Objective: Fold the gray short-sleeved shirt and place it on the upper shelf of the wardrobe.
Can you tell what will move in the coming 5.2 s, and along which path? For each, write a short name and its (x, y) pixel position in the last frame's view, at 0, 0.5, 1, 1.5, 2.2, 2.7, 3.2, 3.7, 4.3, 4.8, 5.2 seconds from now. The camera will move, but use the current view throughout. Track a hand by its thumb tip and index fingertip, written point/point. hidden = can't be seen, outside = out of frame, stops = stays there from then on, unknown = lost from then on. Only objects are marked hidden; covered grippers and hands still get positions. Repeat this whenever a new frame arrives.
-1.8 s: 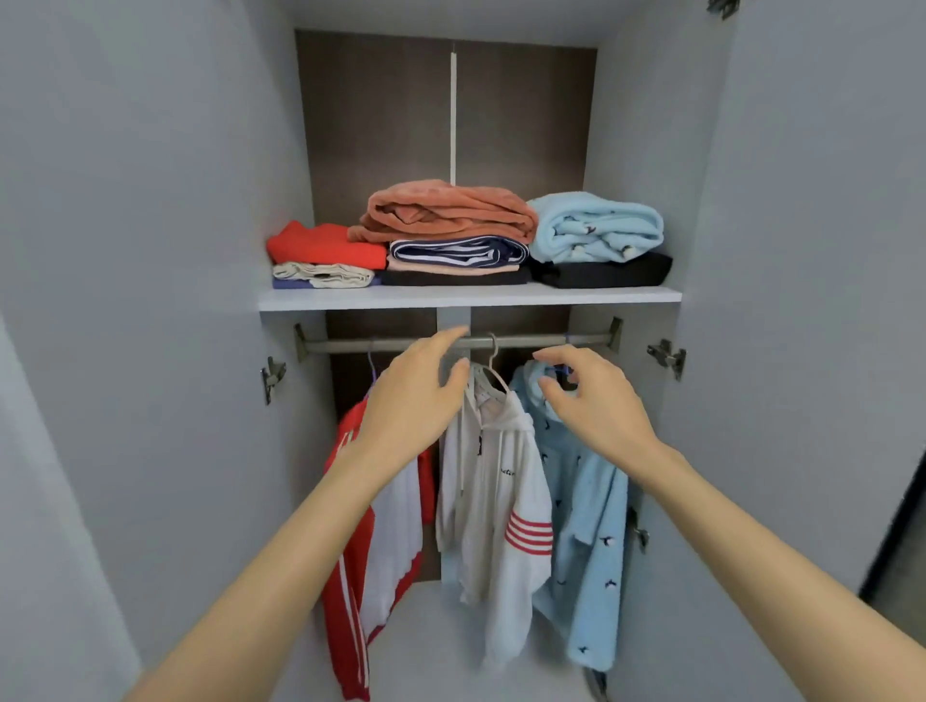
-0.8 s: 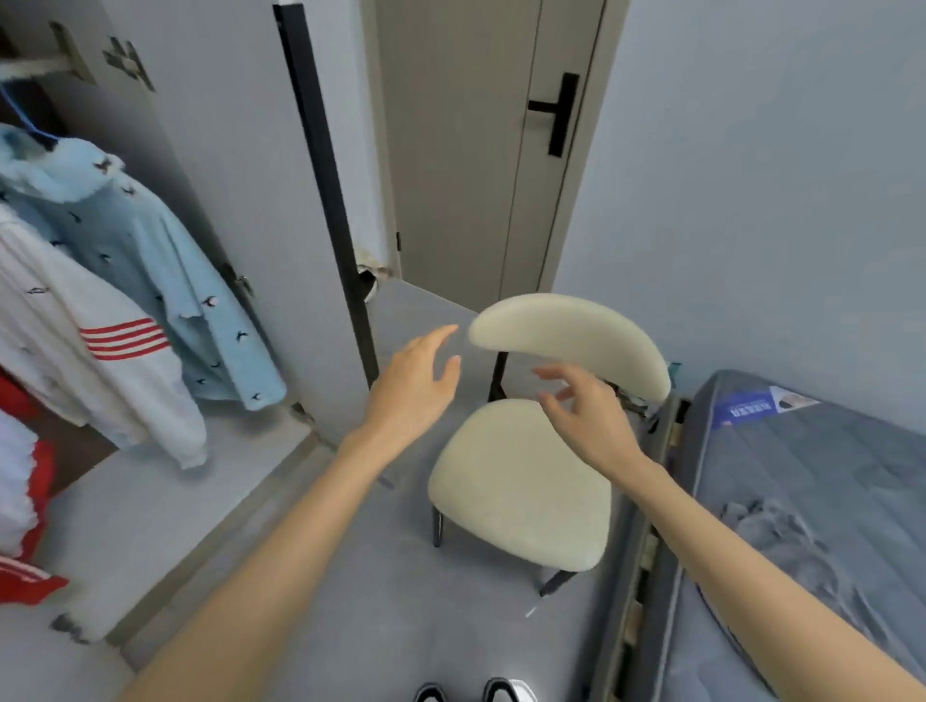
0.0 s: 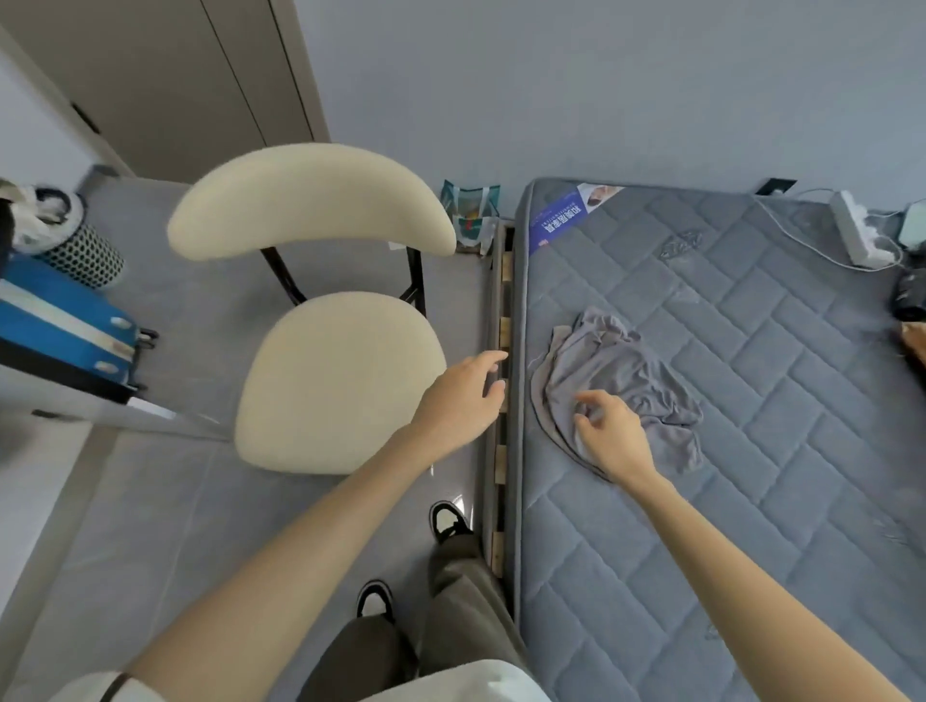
gray printed short-sleeved shirt: (625, 379) (609, 379) (601, 374) (383, 349) (82, 472) (140, 596) (210, 654) (345, 611) (369, 624) (347, 636) (374, 610)
left hand: (500, 377)/(505, 347) (497, 388)/(496, 370) (469, 404)/(467, 385) (349, 353)/(307, 310) (149, 528)/(70, 503) (29, 581)/(44, 580) (23, 666)/(34, 646) outside (163, 600)/(136, 588) outside (280, 585)/(151, 575)
right hand: (579, 416)/(576, 398) (554, 405)/(558, 383) (555, 367)/(557, 371) (427, 254)/(427, 259) outside/(5, 347) (53, 518)/(17, 515) (224, 579)/(230, 571) (184, 388)/(242, 413) (125, 503)/(88, 450) (226, 551)/(261, 550) (201, 590)/(181, 604)

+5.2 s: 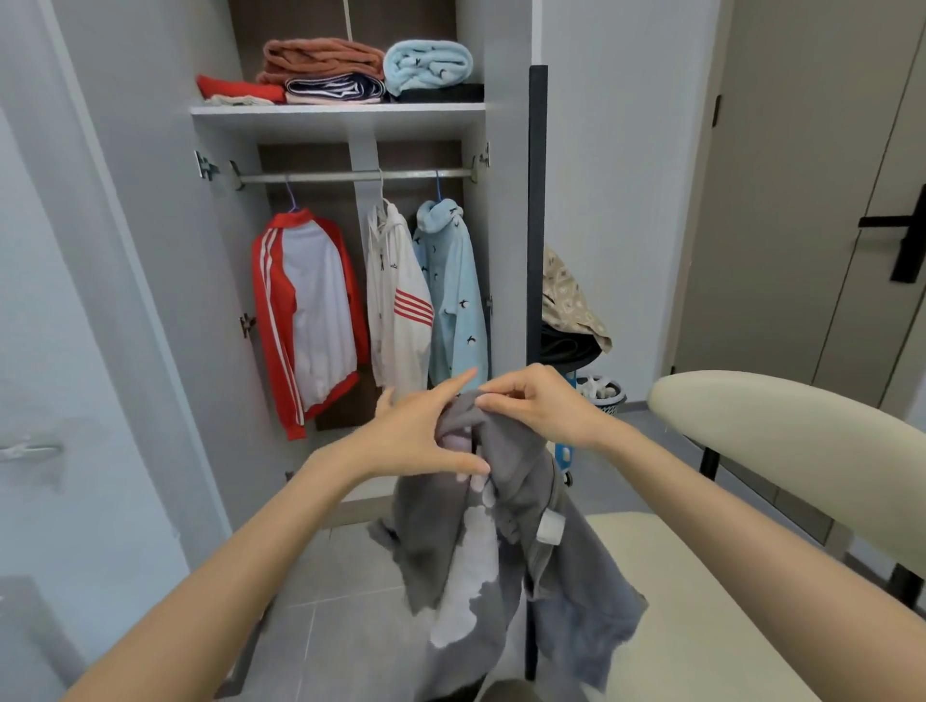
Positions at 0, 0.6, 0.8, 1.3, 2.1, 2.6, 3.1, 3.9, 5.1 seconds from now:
gray printed short-sleeved shirt: (492, 543) (457, 548) (457, 547) (538, 521) (449, 526) (425, 527) (497, 459) (703, 447) (647, 611)
left hand: (487, 457)/(480, 371) (443, 384)/(453, 400) (440, 381)/(446, 397) (505, 448)/(482, 434) (465, 333)/(460, 331) (419, 306)/(410, 307) (345, 201)/(341, 211) (472, 3)/(456, 37) (582, 478)/(574, 482)
right hand: (478, 396)/(465, 397) (486, 554)/(487, 509) (499, 464)/(490, 465) (502, 369)/(491, 378) (503, 595)/(510, 509) (507, 478)/(508, 490) (644, 192)/(651, 222) outside (739, 508)/(743, 525)

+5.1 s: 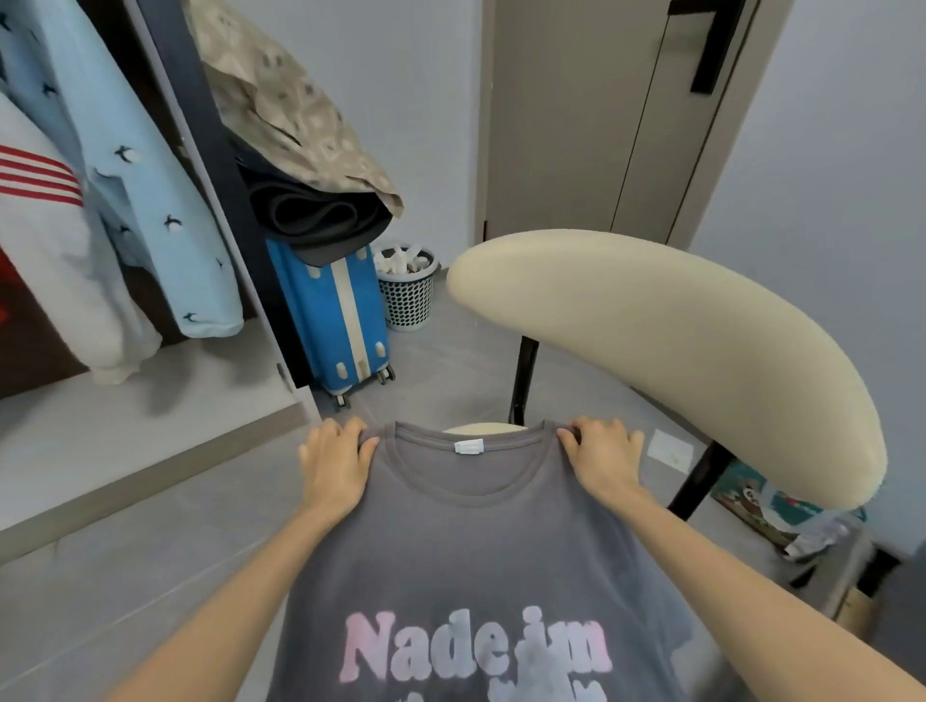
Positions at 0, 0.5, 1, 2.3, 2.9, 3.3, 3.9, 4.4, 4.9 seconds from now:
gray printed short-sleeved shirt: (470, 608) (474, 623) (485, 679) outside outside outside outside outside (468, 666)
left hand: (369, 430)/(360, 437) (408, 467)/(405, 445) (557, 577)/(552, 533) (553, 592)/(549, 542) (539, 603)/(536, 564) (509, 596)/(488, 566) (438, 584)/(436, 555) (244, 629)/(252, 608) (259, 594)/(264, 570)
right hand: (567, 419)/(571, 434) (561, 469)/(562, 459) (684, 563)/(693, 546) (685, 600)/(707, 616) (740, 576)/(749, 607) (643, 653)/(632, 645) (567, 586)/(557, 588) (327, 565)/(320, 554) (317, 530)/(321, 528)

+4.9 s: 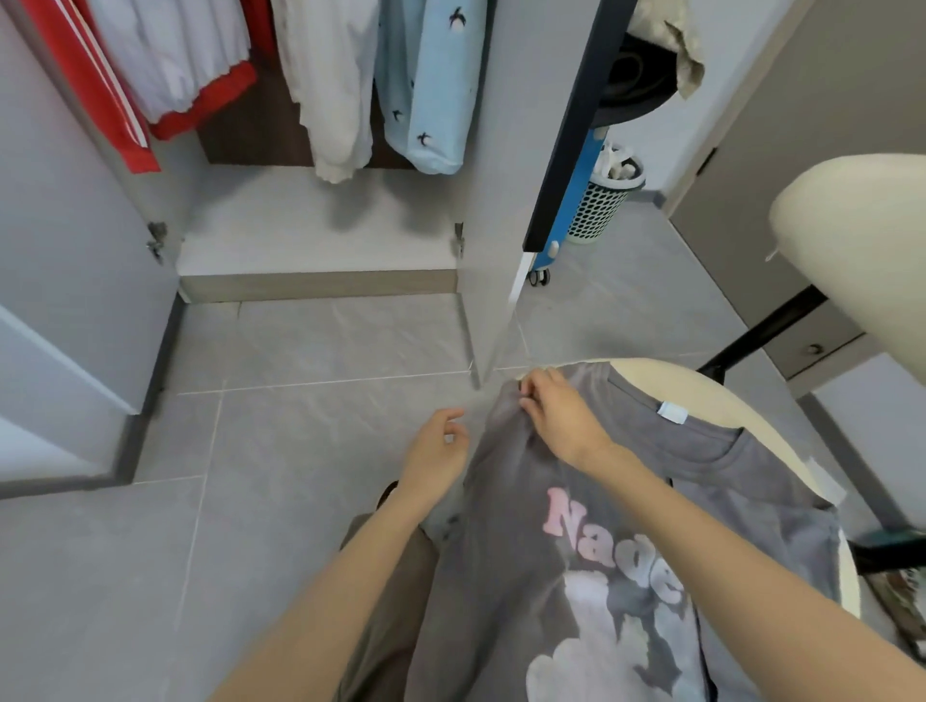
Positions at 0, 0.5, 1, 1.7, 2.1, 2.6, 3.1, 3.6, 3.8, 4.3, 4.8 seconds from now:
gray printed short-sleeved shirt: (600, 579) (598, 604) (594, 590) (588, 578) (585, 560) (587, 589) (565, 589) (552, 592) (559, 577) (559, 577) (560, 570)
left hand: (460, 427)/(462, 408) (532, 449)/(500, 431) (480, 419)/(472, 398) (420, 438)/(453, 419) (385, 414)/(369, 436) (628, 525)/(608, 531) (501, 579)/(535, 522) (468, 534)/(516, 535) (539, 478)/(566, 460) (594, 449)/(597, 368) (598, 444)/(569, 382)
right hand: (527, 398)/(527, 397) (642, 472)/(630, 463) (556, 437)/(548, 426) (482, 428)/(473, 416) (458, 343)/(456, 333) (683, 441)/(651, 440) (630, 491)/(655, 470) (680, 495)/(672, 485) (733, 503)/(714, 477) (717, 510)/(746, 436) (720, 507)/(752, 482)

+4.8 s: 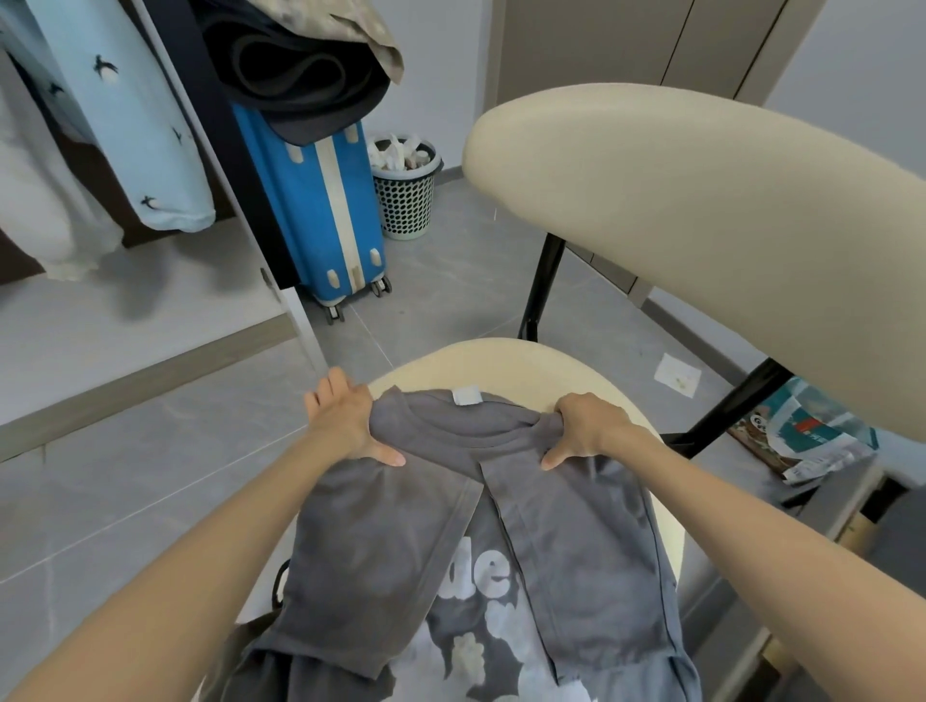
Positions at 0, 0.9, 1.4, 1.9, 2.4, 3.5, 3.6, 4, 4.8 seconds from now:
gray printed short-sleeved shirt: (470, 572) (472, 524) (461, 595) (449, 617) (464, 583) (475, 500) (487, 469) (499, 469) (510, 516)
left hand: (409, 459)/(369, 406) (369, 354)/(388, 333) (377, 574)/(405, 536) (372, 573)/(396, 595) (386, 460)/(399, 419) (319, 342)/(351, 297) (321, 317)/(357, 258) (334, 355)/(372, 302) (372, 600)/(396, 510)
right hand: (541, 465)/(564, 427) (577, 351)/(568, 338) (602, 548)/(602, 526) (645, 575)/(612, 592) (583, 489)/(557, 426) (612, 333)/(591, 325) (627, 302)/(602, 291) (641, 351)/(630, 334) (682, 611)/(649, 544)

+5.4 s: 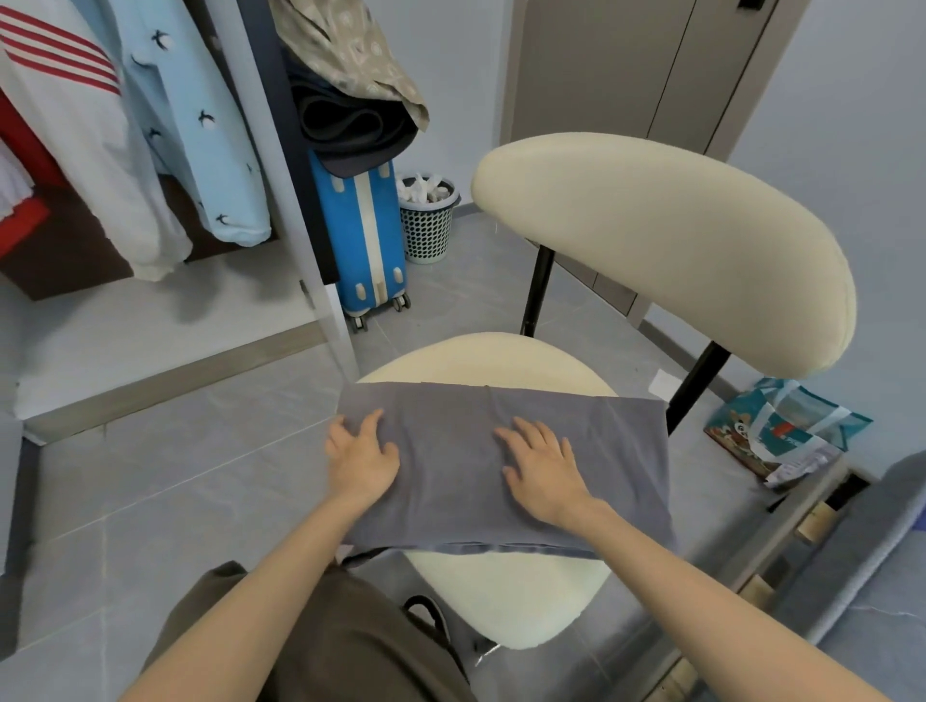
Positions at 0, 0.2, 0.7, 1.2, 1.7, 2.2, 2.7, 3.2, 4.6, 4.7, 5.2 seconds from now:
gray printed short-sleeved shirt: (499, 470) (499, 470) (500, 473) (497, 473) (491, 473) (491, 473) (491, 475) (502, 503) (516, 529) (512, 532) (503, 304)
left hand: (388, 439)/(376, 409) (373, 408)/(358, 389) (332, 407)/(333, 386) (491, 437)/(488, 402) (496, 437)/(489, 400) (476, 425)/(476, 397) (451, 422)/(453, 402) (460, 489)/(430, 491) (456, 417)/(429, 365) (454, 423)/(441, 357) (421, 199)/(385, 200)
right hand: (508, 461)/(498, 424) (479, 442)/(474, 400) (487, 423)/(506, 393) (582, 428)/(596, 406) (658, 439)/(659, 454) (585, 482)/(586, 462) (545, 529)/(520, 490) (581, 469)/(558, 455) (601, 438)/(603, 393) (609, 452)/(599, 392) (624, 227)/(630, 216)

